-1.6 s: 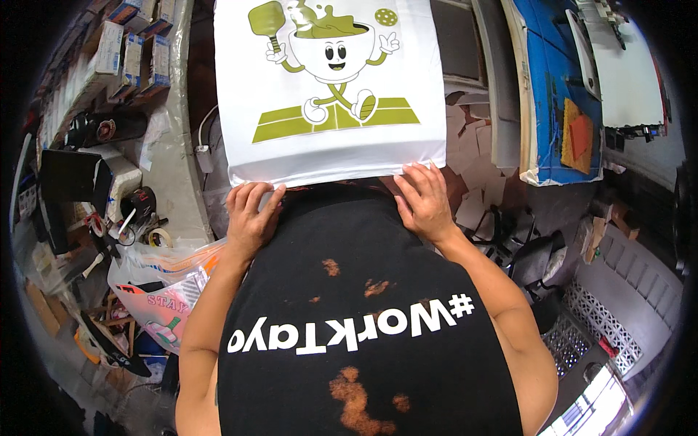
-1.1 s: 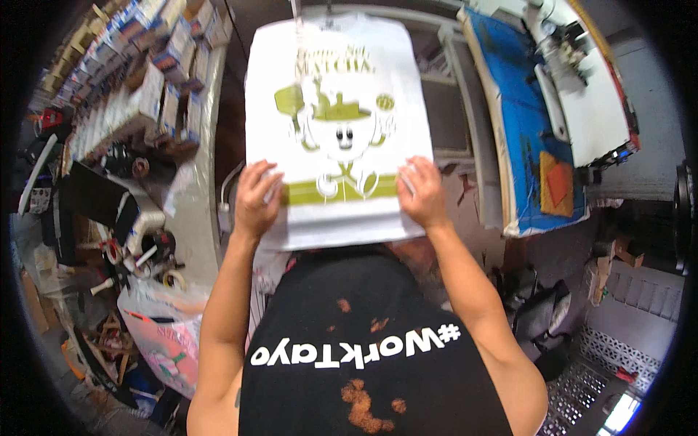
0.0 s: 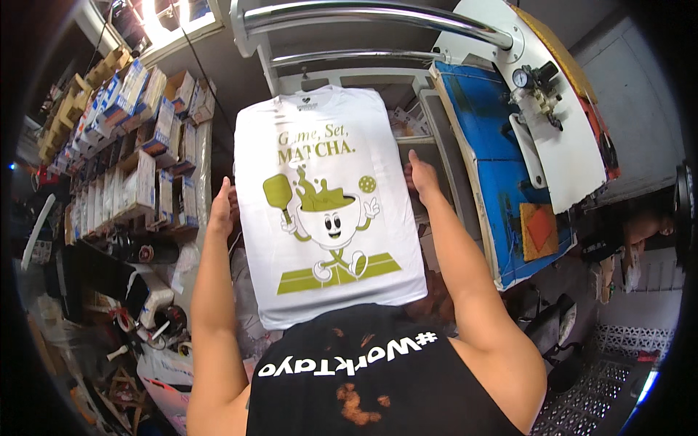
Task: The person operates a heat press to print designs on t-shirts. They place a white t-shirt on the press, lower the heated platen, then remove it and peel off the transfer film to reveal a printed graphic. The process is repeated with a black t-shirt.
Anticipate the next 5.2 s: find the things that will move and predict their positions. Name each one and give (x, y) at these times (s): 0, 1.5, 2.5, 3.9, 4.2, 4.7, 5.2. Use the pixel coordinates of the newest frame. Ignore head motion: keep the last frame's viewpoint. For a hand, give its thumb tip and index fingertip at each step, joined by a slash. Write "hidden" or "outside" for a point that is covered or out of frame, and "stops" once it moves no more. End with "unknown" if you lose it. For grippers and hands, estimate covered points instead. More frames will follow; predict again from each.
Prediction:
white t-shirt with matcha print: (325, 205) (325, 205) (324, 205) (340, 397) (340, 397) (340, 397) hidden
blue heat press head with control box: (518, 158) (518, 158) (518, 158) (505, 169) (458, 182) (349, 225) (319, 220)
left hand: (228, 180)/(243, 186) (203, 152)/(211, 145) (294, 265)/(290, 246) outside outside outside outside
right hand: (407, 154)/(405, 164) (413, 117)/(408, 114) unknown

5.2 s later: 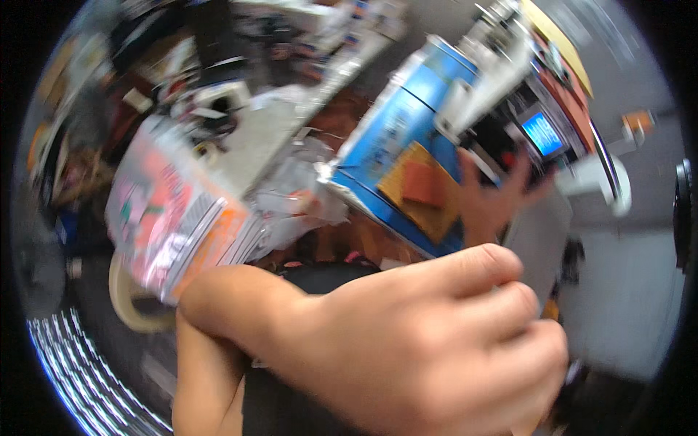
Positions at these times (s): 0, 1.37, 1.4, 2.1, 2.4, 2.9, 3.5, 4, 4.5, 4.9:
blue heat press head with control box: (447, 136) hidden hidden hidden hidden hidden (423, 200) stops
black t-shirt with court print: hidden outside outside outside outside outside (255, 426) (254, 421) (264, 400) (322, 359)
translucent transfer film: hidden outside outside outside outside (222, 424) (248, 285) (311, 223) (268, 230) hidden
left hand: (485, 368)/(497, 358) (281, 431)/outside (281, 432)/outside outside outside (268, 434)/outside outside outside (282, 412)/(277, 418) (325, 413)/(312, 415)
right hand: (465, 158)/(527, 146) (271, 432)/(270, 433) (270, 432)/(269, 433) outside outside (184, 418)/(183, 419) (292, 268)/(291, 268) (362, 248)/(361, 247) (275, 254)/(287, 234) (338, 341)/(322, 341)

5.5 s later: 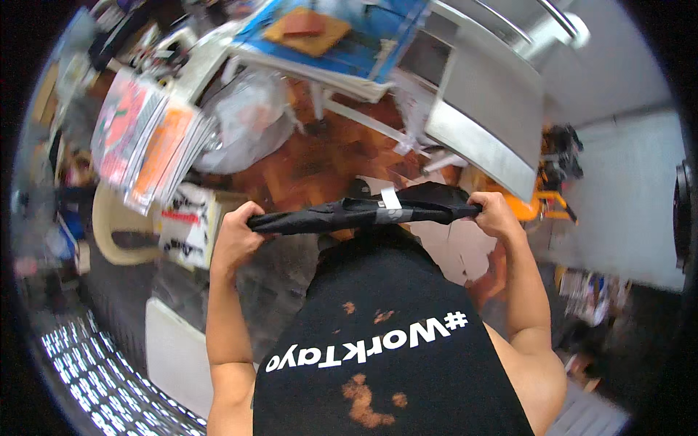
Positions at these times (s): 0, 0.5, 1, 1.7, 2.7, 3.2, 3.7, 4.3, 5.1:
white t-shirt with matcha print: hidden hidden hidden hidden hidden outside (336, 17) (328, 40) (256, 27)
blue heat press head with control box: (327, 27) (327, 27) (327, 27) (327, 27) outside (456, 17) (522, 83) (516, 66) (516, 66)
black t-shirt with court print: (365, 213) (488, 138) (463, 111) (480, 108) (497, 103) (467, 78) (426, 50) (426, 50) hidden
left hand: (270, 233)/(260, 223) outside outside (466, 71)/(473, 63) (364, 4)/outside (374, 48)/(384, 28) (277, 62)/(281, 49) (231, 59)/(237, 69) (170, 147)/(193, 127)
right hand: (478, 216)/(474, 208) (605, 189)/(605, 181) (560, 92)/(557, 93) (523, 111)/(528, 105) (472, 156)/(471, 153) (511, 33)/(553, 40) (588, 106)/(597, 124) (550, 73)/(554, 76) outside

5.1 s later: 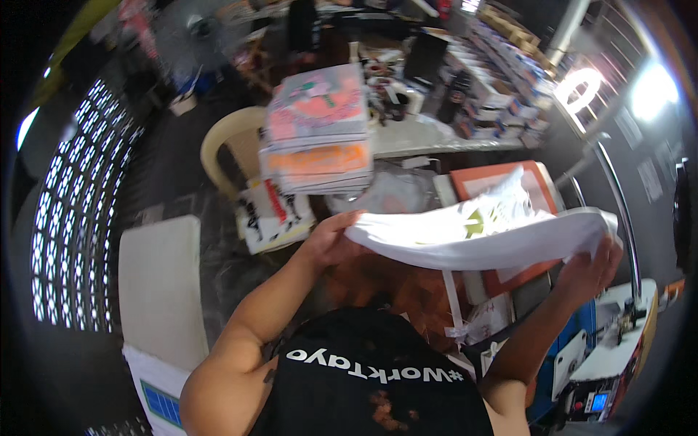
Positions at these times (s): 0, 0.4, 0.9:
white t-shirt with matcha print: (485, 231) (149, 243) (164, 286)
left hand: (349, 208)/(375, 214) (87, 334)/(86, 320) (184, 349)/(175, 351)
right hand: (593, 239)/(594, 238) (188, 178)/(189, 183) (226, 273)/(234, 265)

